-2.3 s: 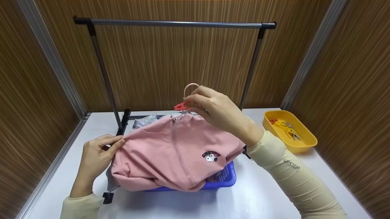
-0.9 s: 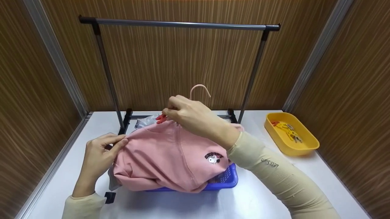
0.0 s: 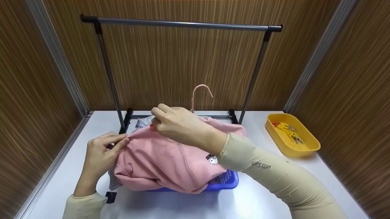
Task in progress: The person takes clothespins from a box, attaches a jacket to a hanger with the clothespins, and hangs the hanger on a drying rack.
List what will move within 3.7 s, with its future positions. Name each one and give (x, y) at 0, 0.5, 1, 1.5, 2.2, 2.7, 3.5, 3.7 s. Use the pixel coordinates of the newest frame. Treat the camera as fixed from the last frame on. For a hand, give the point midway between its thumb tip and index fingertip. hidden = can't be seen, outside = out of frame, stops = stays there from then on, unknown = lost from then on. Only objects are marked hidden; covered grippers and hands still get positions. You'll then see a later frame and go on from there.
pink hanger: (193, 108) (193, 110) (194, 111) (195, 112) (195, 112) (195, 107) (191, 116) hidden
right hand: (161, 120) (158, 121) (154, 124) (148, 126) (147, 124) (155, 124) (204, 106) unknown

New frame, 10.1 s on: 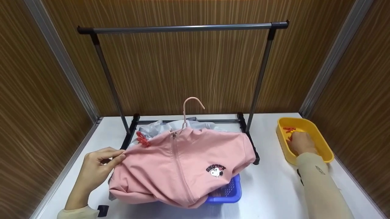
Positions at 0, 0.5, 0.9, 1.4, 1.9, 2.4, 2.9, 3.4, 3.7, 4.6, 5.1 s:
pink hanger: (185, 124) (186, 123) (187, 122) (188, 122) (189, 122) (189, 123) (191, 124) (194, 127) (196, 129) (198, 132) (199, 133)
red clothespin: (290, 138) (292, 130) (296, 124) (298, 120) (270, 127) (255, 129) (242, 130) (233, 133) (225, 136) (220, 138) (218, 139)
right hand: (293, 140) (296, 130) (296, 123) (300, 117) (275, 125) (261, 126) (251, 129) (242, 134) (234, 136) (228, 137) (227, 138)

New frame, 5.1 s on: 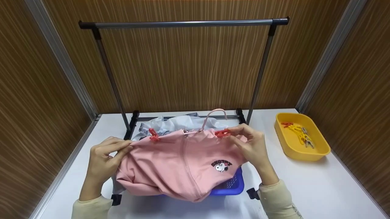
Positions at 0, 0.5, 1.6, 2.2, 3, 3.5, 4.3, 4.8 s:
pink hanger: (203, 128) (203, 128) (202, 127) (201, 127) (201, 124) (201, 123) (199, 123) (198, 121)
left hand: (136, 143) (136, 144) (136, 143) (136, 143) (137, 143) (139, 142) (149, 144) (150, 142)

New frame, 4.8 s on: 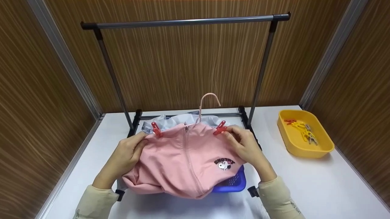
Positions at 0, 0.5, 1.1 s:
pink zip jacket: (186, 159) (184, 151) hidden
pink hanger: (199, 119) (190, 104) hidden
red clothespin: (157, 130) (147, 119) hidden
red clothespin: (220, 128) (215, 113) hidden
left hand: (152, 140) (144, 132) unknown
right hand: (226, 132) (233, 125) unknown

